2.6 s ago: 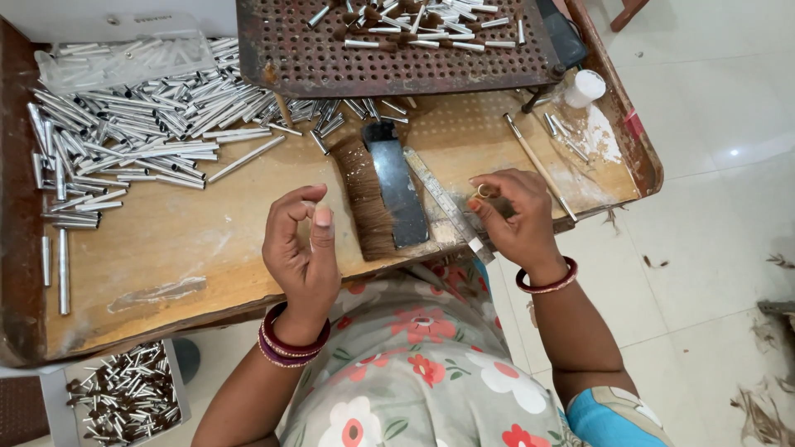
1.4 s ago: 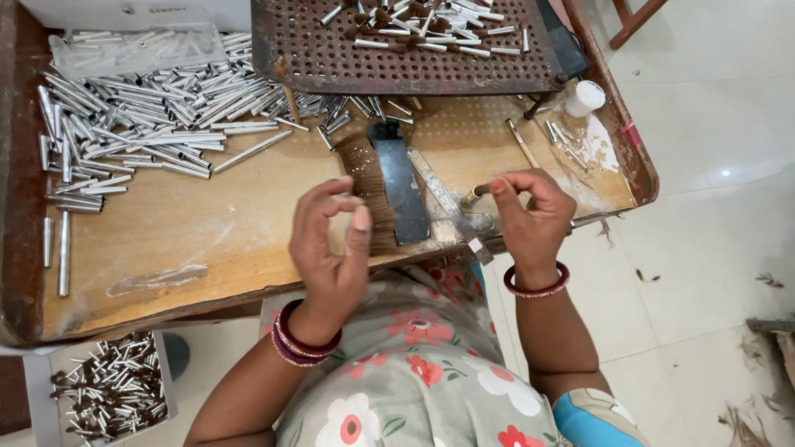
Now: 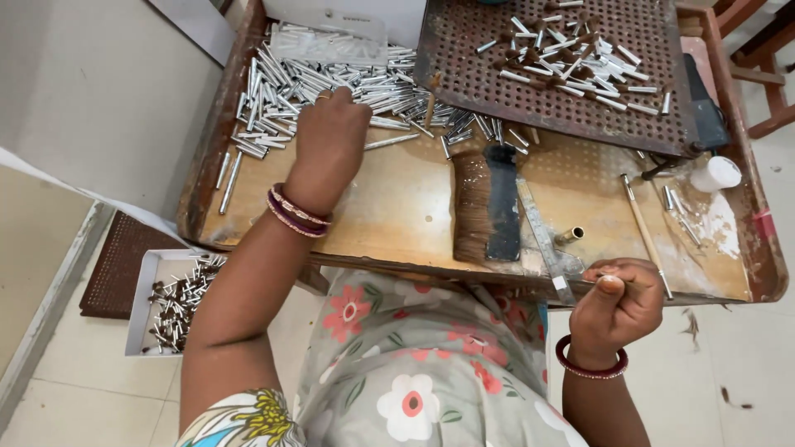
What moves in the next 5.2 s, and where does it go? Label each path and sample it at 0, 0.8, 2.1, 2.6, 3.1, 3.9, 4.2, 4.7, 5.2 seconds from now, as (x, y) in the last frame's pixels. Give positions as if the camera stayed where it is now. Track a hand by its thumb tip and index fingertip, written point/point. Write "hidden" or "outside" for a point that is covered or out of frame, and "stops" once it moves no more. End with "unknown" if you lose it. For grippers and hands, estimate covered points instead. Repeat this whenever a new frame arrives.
small silver metal ferrule: hidden hidden (541, 284) (535, 279) (537, 288) (488, 243) (480, 230) (476, 223) (508, 270)
small tuft of brown bristles: (627, 284) hidden (554, 290) (553, 285) hidden hidden hidden hidden hidden
thin wooden stick with metal tip: (646, 235) (646, 235) (646, 235) (646, 235) (646, 235) (652, 229) (666, 225) (571, 269) (556, 341)
left hand: (355, 123)/(358, 124) (405, 147)/(409, 133) (520, 283)/(536, 270) (515, 278)/(530, 266) (527, 290)/(529, 278) (489, 244)/(485, 242) (479, 230)/(476, 230) (477, 227)/(475, 222) (497, 272)/(502, 274)
right hand: (611, 282)/(614, 274) (590, 287)/(588, 282) (547, 303)/(556, 288) (562, 298)/(575, 282) (530, 347)/(569, 265) (639, 235)/(664, 230) (656, 243)/(669, 245) (573, 284)/(583, 275) (532, 295)/(540, 285)

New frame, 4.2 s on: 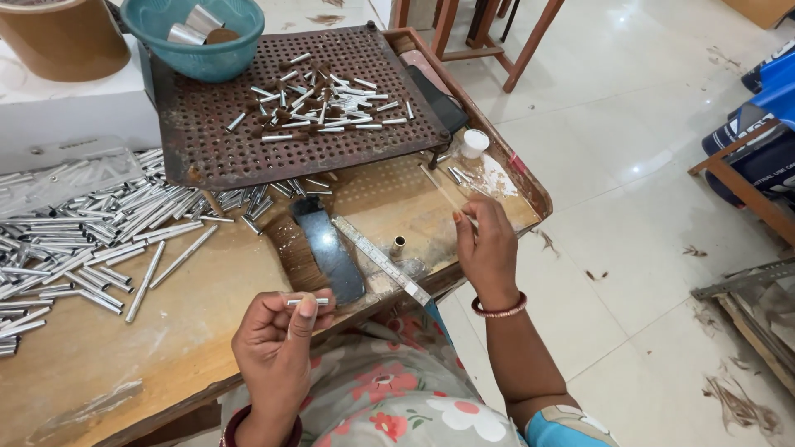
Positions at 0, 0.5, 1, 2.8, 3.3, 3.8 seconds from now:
small silver metal ferrule: (307, 302) (300, 297) (354, 320) hidden hidden (231, 304)
thin wooden stick with metal tip: (452, 202) (394, 292) (408, 369) (435, 198) (429, 200) (427, 203)
left hand: (305, 303)/(305, 303) (301, 301)/(300, 295) (351, 323)/(359, 320) unknown
right hand: (458, 216)/(467, 213) (409, 298)/(412, 285) (380, 334)/(377, 323) (438, 206)/(419, 198) (426, 207)/(414, 201) (443, 207)/(416, 201)

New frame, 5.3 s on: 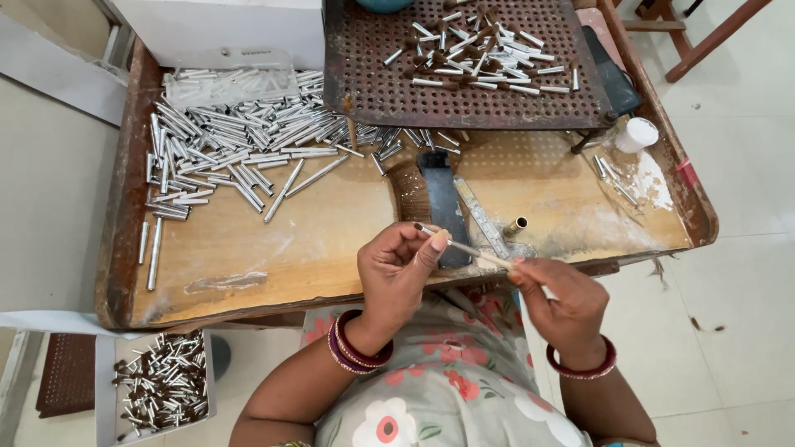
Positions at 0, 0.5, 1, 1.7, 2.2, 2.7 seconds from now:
small silver metal ferrule: (434, 233) (487, 275) (490, 282) (468, 288) (487, 285) (494, 292)
small tuft of brown bristles: (419, 226) hidden hidden (453, 275) (469, 276) (477, 285)
thin wooden stick with metal tip: (487, 257) (588, 189) stops
left hand: (438, 241)/(436, 240) (495, 286)/(490, 272) (472, 271)/(477, 266) (435, 261)/(439, 269) (483, 293)/(487, 292) (494, 300)/(501, 299)
right hand: (522, 267)/(524, 255) (490, 290)/(492, 273) (497, 296)/(499, 287) (488, 305)/(488, 296) (492, 312)/(497, 305) (503, 321)/(503, 296)

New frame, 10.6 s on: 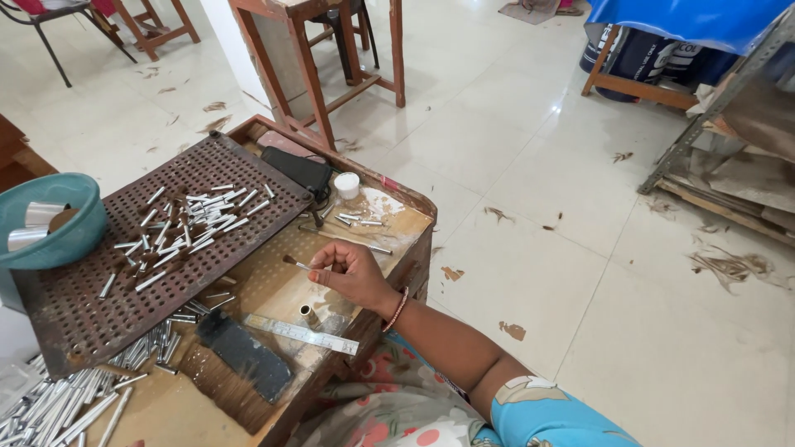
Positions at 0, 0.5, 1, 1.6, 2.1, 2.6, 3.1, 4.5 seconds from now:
small silver metal ferrule: (304, 267) (302, 268) (301, 266) (321, 264) (311, 378) (317, 391) (322, 384) (358, 358)
small tuft of brown bristles: (289, 260) (287, 260) (287, 259) (307, 252) (296, 373) (302, 376) (308, 379) (346, 350)
right hand: (312, 276)/(317, 267) (310, 277)/(314, 268) (310, 276)/(315, 268) (328, 270)/(331, 263) (336, 378)/(339, 364) (341, 389)/(343, 375) (350, 379)/(355, 363) (371, 353)/(356, 350)

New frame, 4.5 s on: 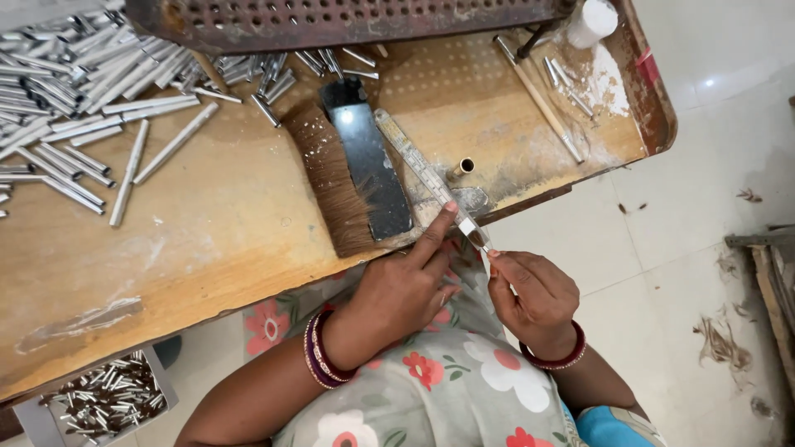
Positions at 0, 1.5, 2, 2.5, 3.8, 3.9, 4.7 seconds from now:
left hand: (451, 291)/(442, 257) (209, 195)/(207, 178) (233, 200)/(220, 180) (366, 254)/(305, 166) (230, 253)/(262, 145) (214, 256)/(254, 150) (200, 194)/(195, 189)
right hand: (500, 262)/(495, 253) (568, 66)/outside (494, 144)/(500, 108) (384, 244)/(386, 227) (361, 219)/(343, 134) (363, 233)/(348, 148) (489, 136)/(503, 114)

